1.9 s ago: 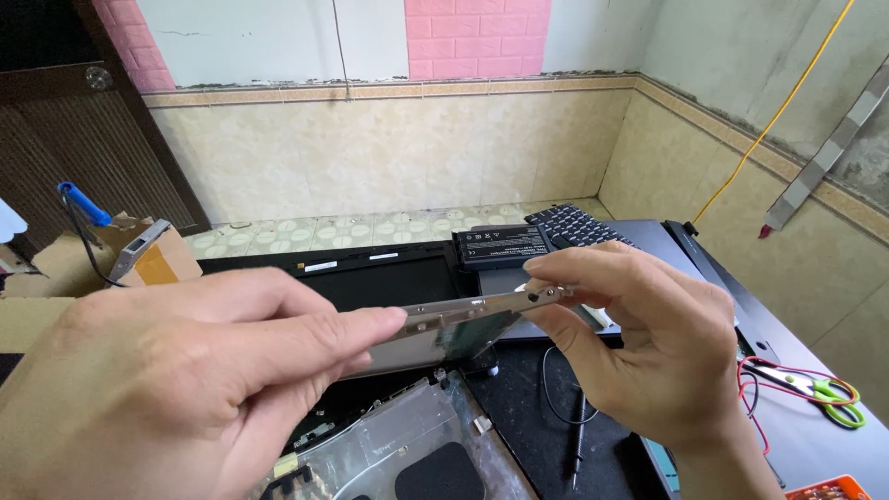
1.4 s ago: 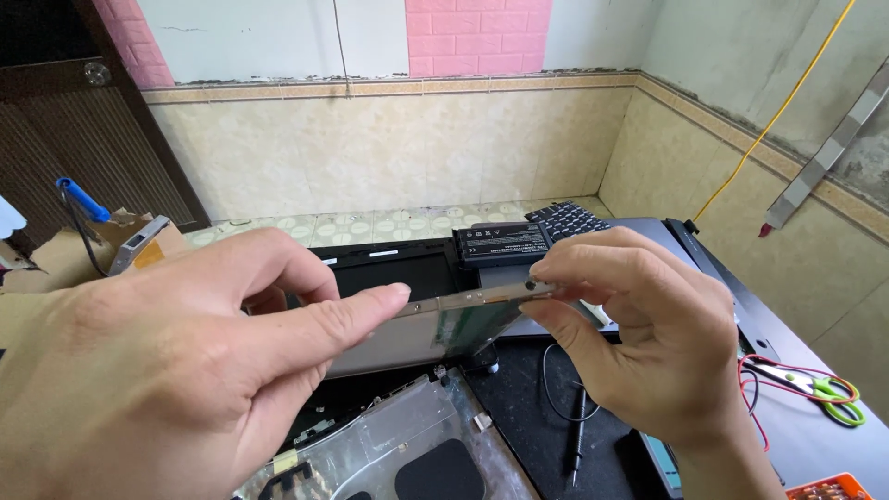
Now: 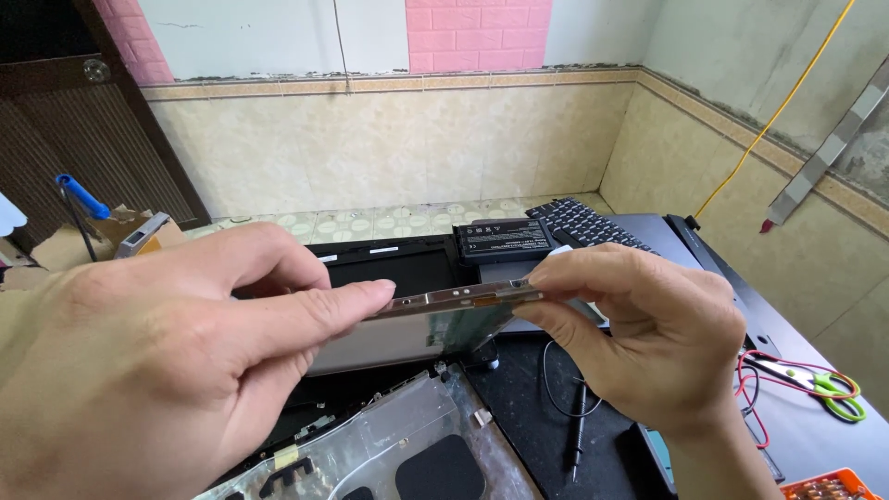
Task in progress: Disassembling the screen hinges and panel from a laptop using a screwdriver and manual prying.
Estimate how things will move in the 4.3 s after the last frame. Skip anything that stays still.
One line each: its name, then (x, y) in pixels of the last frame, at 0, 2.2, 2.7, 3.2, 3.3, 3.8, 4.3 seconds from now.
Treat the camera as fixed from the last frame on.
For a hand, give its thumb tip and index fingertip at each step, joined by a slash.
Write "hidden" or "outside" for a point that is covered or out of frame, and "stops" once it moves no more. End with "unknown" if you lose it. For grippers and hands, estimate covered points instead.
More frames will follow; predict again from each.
laptop LCD panel: (396, 337) (327, 339) (326, 345) (334, 354) (319, 354) (486, 346) (447, 361)
long metal hinge bracket: (424, 301) (388, 431) (357, 435) (294, 446) outside (110, 422) (129, 318)
right hand: (517, 305)/(546, 277) (530, 287)/(539, 285) (531, 292)/(541, 285) (533, 297)/(544, 300) (540, 299)/(551, 300) (545, 299)/(552, 306) (554, 321)/(556, 324)

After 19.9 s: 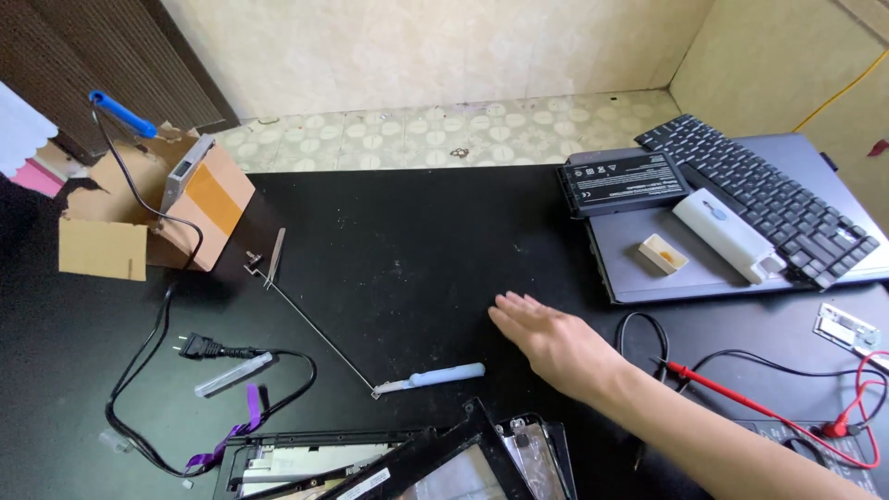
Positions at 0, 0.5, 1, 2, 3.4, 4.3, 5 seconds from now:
right hand: (531, 330)/(494, 309) (549, 364)/(541, 378) (598, 422)/(566, 396) unknown

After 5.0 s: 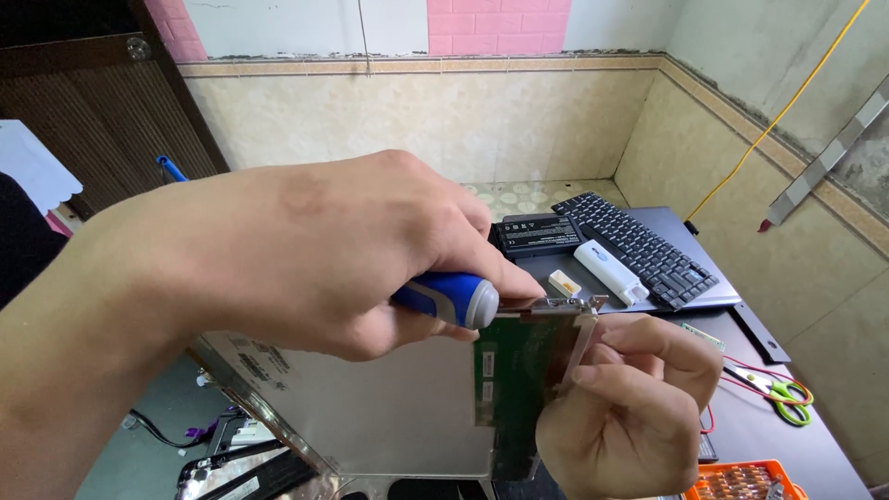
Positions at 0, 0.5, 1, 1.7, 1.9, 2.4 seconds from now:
laptop LCD panel: (396, 403) (391, 400) (382, 398) (384, 384) (379, 388) (419, 393)
long metal hinge bracket: (549, 306) (560, 307) (352, 312) (433, 301) (434, 304) (509, 315)
blue and grey screwdriver: (447, 299) (471, 294) (493, 273) (348, 284) (358, 293) (387, 331)
left hand: (434, 320)/(530, 317) (463, 337)/(546, 314) (469, 335)/(496, 322) (356, 293)/(434, 290) (352, 294)/(444, 296) (357, 305)/(482, 311)
right hand: (595, 337)/(588, 371) (597, 334)/(588, 370) (574, 289)/(534, 309) (636, 257)/(551, 266) (639, 260)/(549, 266) (658, 255)/(677, 263)

